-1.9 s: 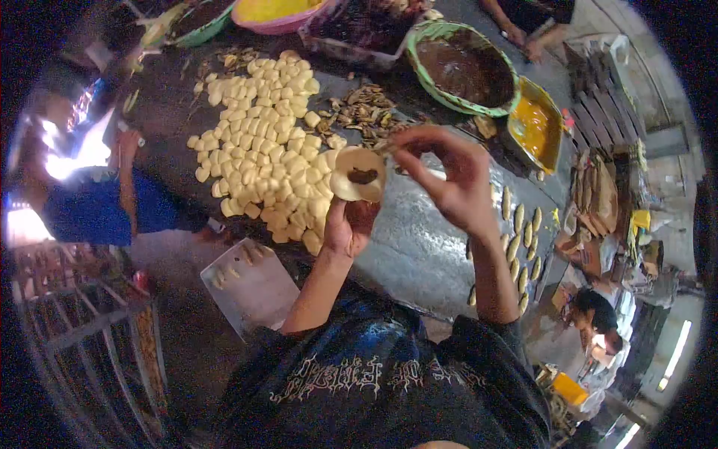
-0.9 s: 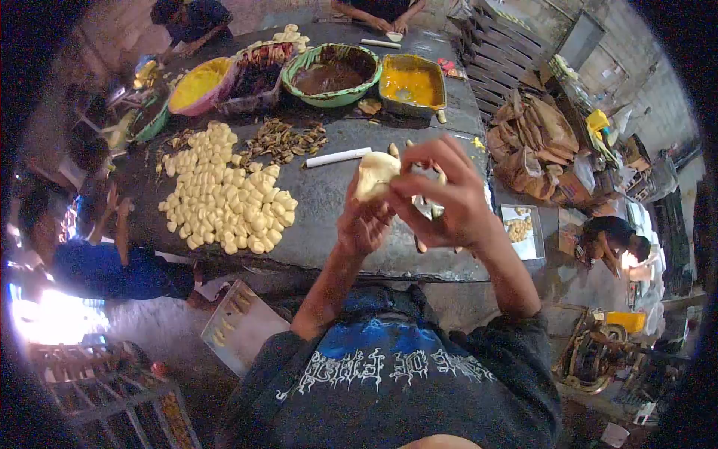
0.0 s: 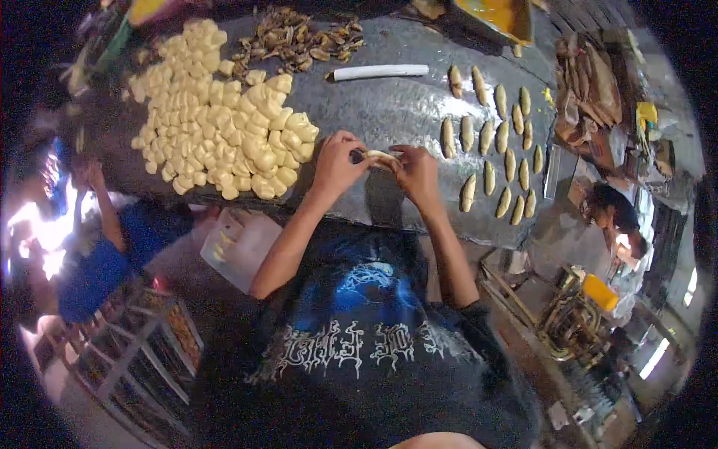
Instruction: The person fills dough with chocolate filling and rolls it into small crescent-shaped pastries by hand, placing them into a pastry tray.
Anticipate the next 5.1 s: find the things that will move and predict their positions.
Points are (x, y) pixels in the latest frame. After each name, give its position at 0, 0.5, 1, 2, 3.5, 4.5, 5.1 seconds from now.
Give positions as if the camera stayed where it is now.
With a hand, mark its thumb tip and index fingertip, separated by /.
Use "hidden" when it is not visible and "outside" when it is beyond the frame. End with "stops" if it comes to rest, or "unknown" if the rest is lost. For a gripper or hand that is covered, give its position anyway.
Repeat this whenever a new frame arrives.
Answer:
dough piece with chocolate filling: (379, 158) (380, 149) (370, 153) (370, 153) (371, 105) (435, 90) (435, 90)
white rolling pin: (379, 72) (379, 72) (364, 123) (391, 106) (383, 56) stops
dough piece with chocolate filling: hidden hidden hidden hidden hidden (350, 84) (385, 128)
left hand: (374, 157)/(364, 147) (376, 148)/(377, 137) (343, 137)/(328, 120) (373, 69)/(367, 48) (364, 109)/(357, 80) (264, 133)/(259, 117) (280, 107)/(268, 88)
right hand: (389, 161)/(396, 148) (412, 133)/(426, 131) (401, 140)/(390, 120) (403, 72)/(424, 44) (393, 121)/(383, 96) (331, 84)/(340, 65) (381, 136)/(389, 118)

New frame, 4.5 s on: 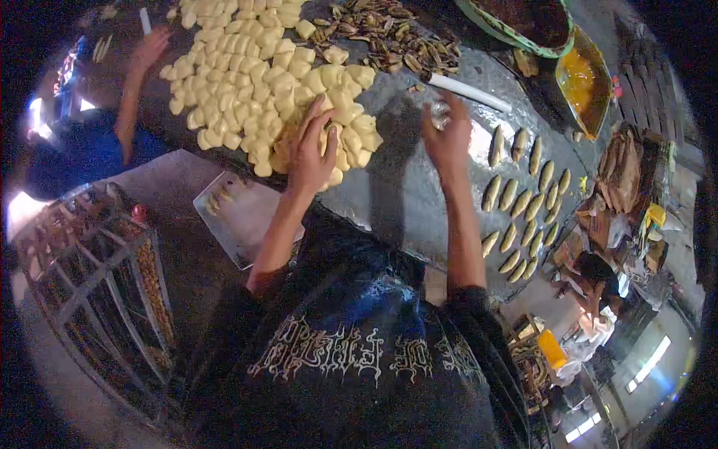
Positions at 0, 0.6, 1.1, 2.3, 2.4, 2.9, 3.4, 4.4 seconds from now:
dough piece with chocolate filling: (440, 117) (455, 175) (483, 265) hidden hidden (543, 16) (522, 210) (369, 78)
left hand: (334, 128)/(335, 108) (363, 108)/(358, 82) (479, 292)/(477, 258) (398, 63)/(397, 40) (395, 56)/(395, 38) (433, 77)/(436, 63) (490, 188)/(496, 184) (347, 80)/(361, 67)
right hand: (422, 109)/(438, 92) (449, 182)/(461, 167) (479, 282)/(483, 267) (514, 15)/(516, 14) (511, 31)/(511, 27) (567, 17)/(536, 4) (534, 258)/(525, 224) (458, 75)/(455, 60)

